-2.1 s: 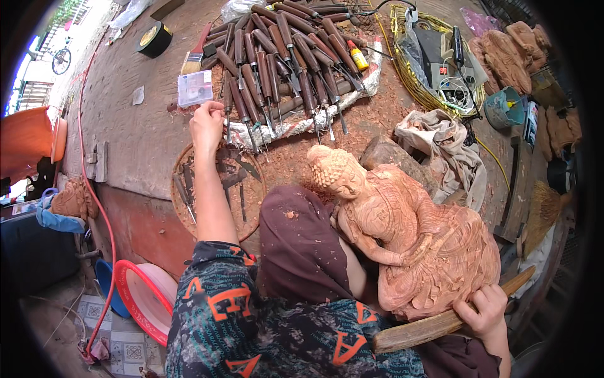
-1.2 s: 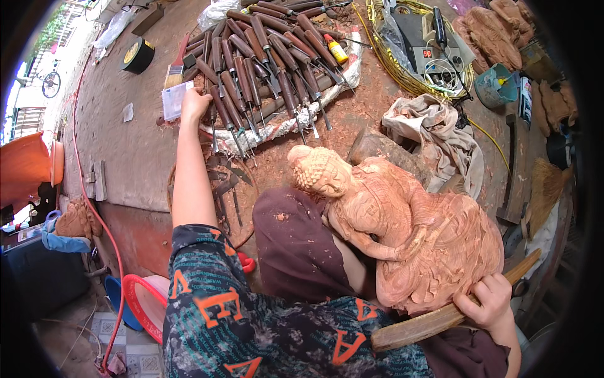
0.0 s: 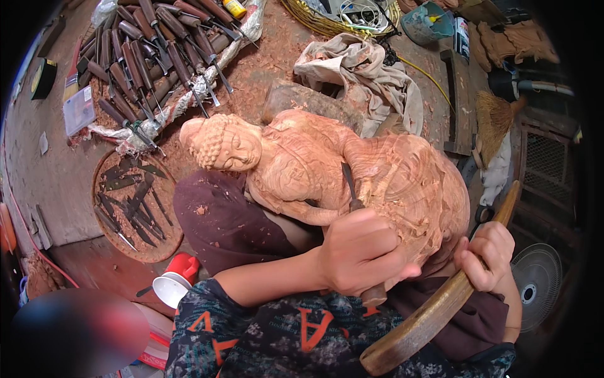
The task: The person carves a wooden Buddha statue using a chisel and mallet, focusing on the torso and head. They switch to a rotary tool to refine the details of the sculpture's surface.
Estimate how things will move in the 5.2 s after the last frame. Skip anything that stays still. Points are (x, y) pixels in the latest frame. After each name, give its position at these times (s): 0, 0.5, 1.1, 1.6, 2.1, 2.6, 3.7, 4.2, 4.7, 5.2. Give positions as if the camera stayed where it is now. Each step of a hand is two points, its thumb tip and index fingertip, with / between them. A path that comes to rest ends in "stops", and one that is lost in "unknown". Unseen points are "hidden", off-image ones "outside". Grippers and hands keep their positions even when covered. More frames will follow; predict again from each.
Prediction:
long flat wooden mallet: (455, 289) (454, 277) (454, 289) (455, 289) (460, 295) (457, 288) (454, 295) (448, 284) (445, 284) (430, 280)
wood-handled chisel: (359, 215) (365, 215) (360, 218) (353, 208) (360, 211) (359, 222) (356, 211) (341, 201) (351, 201) (347, 220)
left hand: (412, 273)/(397, 257) (417, 270)/(402, 253) (413, 283)/(403, 264) (400, 272)/(385, 257) (409, 277)/(396, 258) (405, 285)/(387, 269) (409, 278)/(390, 261) (390, 278)/(367, 261) (402, 270)/(391, 247) (392, 286)/(391, 268)
right hand: (467, 233)/(460, 247) (472, 232)/(470, 242) (468, 234)/(466, 248) (469, 232)/(464, 240) (469, 235)/(468, 251) (473, 231)/(472, 243) (466, 234)/(465, 250) (462, 236)/(465, 236) (458, 236)/(456, 241) (435, 262)/(430, 257)

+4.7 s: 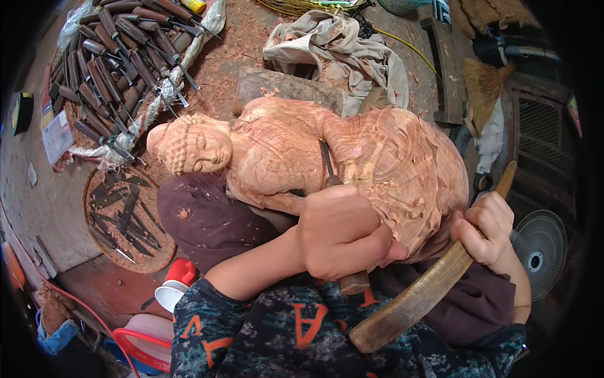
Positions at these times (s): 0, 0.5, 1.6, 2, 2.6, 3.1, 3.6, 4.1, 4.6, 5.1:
carved wooden Buddha statue: (321, 163) (321, 163) (323, 167) (332, 170) (339, 170) (337, 171) (335, 166) (340, 179) stops
long flat wooden mallet: (448, 266) (432, 262) (427, 262) (426, 259) (431, 250) (429, 251) (430, 248) (429, 251) (431, 248) (433, 249)
wood-handled chisel: (335, 189) (334, 207) (316, 193) (299, 175) (284, 159) (271, 159) (309, 181) (195, 258) (66, 154) (102, 138)
left hand: (399, 258)/(385, 235) (391, 275)/(387, 256) (382, 268)/(373, 244) (338, 243)/(324, 215) (267, 204)/(289, 174) (267, 258)/(284, 192) (387, 240)/(371, 219) (312, 344)/(289, 372) (42, 115)/(29, 116) (99, 108)/(88, 88)
right hand: (458, 214)/(456, 220) (436, 242)/(430, 238) (432, 238)/(429, 238) (429, 238)/(424, 239) (425, 235)/(418, 237) (426, 233)/(419, 235) (428, 235)/(422, 237) stops

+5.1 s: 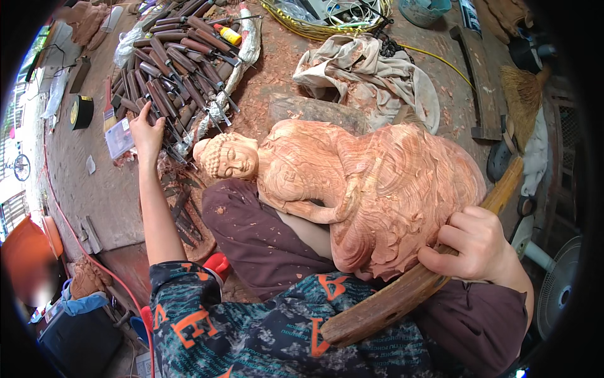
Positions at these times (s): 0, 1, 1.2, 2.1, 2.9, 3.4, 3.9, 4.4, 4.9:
long flat wooden mallet: (434, 267) (479, 144) (441, 134) (434, 122) stops
black rotary tool handpiece: hidden outside outside (329, 54) (329, 65) (327, 82) (330, 96) (332, 103) (333, 105)
left hand: (160, 119)/(149, 102) outside outside outside outside outside outside outside outside
right hand: (439, 252)/(428, 254) (465, 154)/(475, 131) (437, 161)/(446, 135) (354, 61)/(358, 31) (347, 111)/(369, 115) (340, 93)/(335, 76) (342, 102)/(343, 82) (344, 109)/(348, 89) (349, 112)/(352, 92)

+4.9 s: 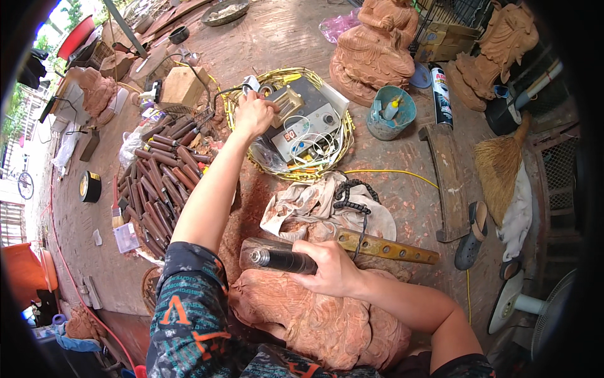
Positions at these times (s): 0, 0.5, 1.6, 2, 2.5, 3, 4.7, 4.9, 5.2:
black rotary tool handpiece: (284, 260) (280, 263) (279, 264) (279, 265) (279, 266) (282, 258) (401, 134) (397, 133) (402, 139)
small wooden bit tray: (285, 106) (287, 119) stops
left hand: (263, 108)/(273, 107) (263, 106)/(274, 106) (265, 110)/(265, 103) (263, 109)/(264, 102) (274, 111)/(281, 108) (308, 182)/(311, 175) (317, 81)/(308, 75) (304, 62)/(293, 56) (319, 74)/(312, 67)
right hand: (292, 272)/(295, 257) (290, 274)/(292, 260) (291, 276)/(292, 260) (290, 276)/(292, 260) (290, 278)/(292, 261) (291, 268)/(292, 250) (394, 150)/(399, 152) stops

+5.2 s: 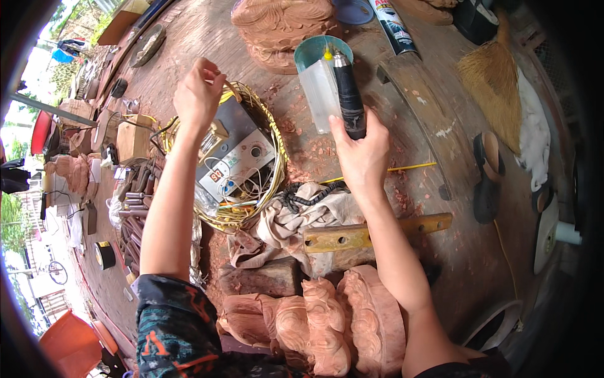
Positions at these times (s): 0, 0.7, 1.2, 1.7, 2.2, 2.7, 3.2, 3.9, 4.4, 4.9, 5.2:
black rotary tool handpiece: (348, 94) (309, 92) (259, 105) (281, 112) (302, 119) (297, 117) (295, 118) (290, 117) (291, 117) (291, 117) (296, 115)
left hand: (219, 74)/(209, 70) (227, 100)/(213, 93) (191, 209)/(189, 202) (227, 217)/(228, 220) (217, 117)/(221, 114) (232, 106)/(231, 107) (236, 104)/(234, 107) (201, 130)/(203, 130) (203, 109)/(203, 107) (223, 104)/(222, 105) (203, 109)/(201, 112)
right hand: (332, 120)/(345, 117) (303, 118)/(316, 111) (265, 120)/(276, 108) (293, 128)/(290, 107) (308, 132)/(301, 109) (305, 134)/(299, 111) (302, 133)/(300, 113) (297, 133)/(301, 115) (298, 134)/(300, 115) (299, 133)/(299, 115) (302, 132)/(304, 114)

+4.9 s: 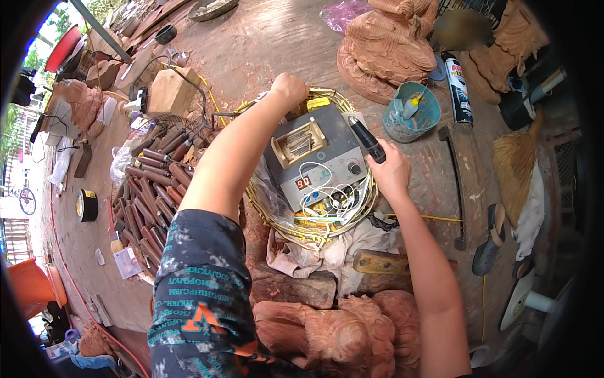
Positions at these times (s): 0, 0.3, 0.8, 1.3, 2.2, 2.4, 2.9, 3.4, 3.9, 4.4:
black rotary tool handpiece: (367, 140) (371, 139) (377, 163) (391, 126) (394, 127) (394, 128) (392, 125) (392, 123) (392, 172) (414, 283)
gold wire basket with control box: (310, 165) (310, 165) (304, 165) (330, 169) (316, 176) stops
small metal rotary bit: hidden hidden hidden hidden hidden hidden hidden (301, 215) (283, 174) (334, 323)
left hand: (296, 96)/(293, 96) (288, 93)/(282, 95) (257, 221)/(264, 209) (359, 247)/(357, 243) (288, 145)/(284, 143) (300, 131)/(300, 131) (299, 135)/(292, 130) (295, 212)/(296, 210) (292, 186)/(297, 170) (316, 331)/(337, 308)
right hand: (369, 157)/(375, 141) (372, 157)/(378, 142) (377, 179)/(379, 154) (405, 138)/(400, 121) (406, 138)/(403, 122) (404, 137)/(401, 123) (403, 137)/(401, 121) (397, 140)/(401, 124) (382, 200)/(389, 178) (402, 307)/(416, 276)

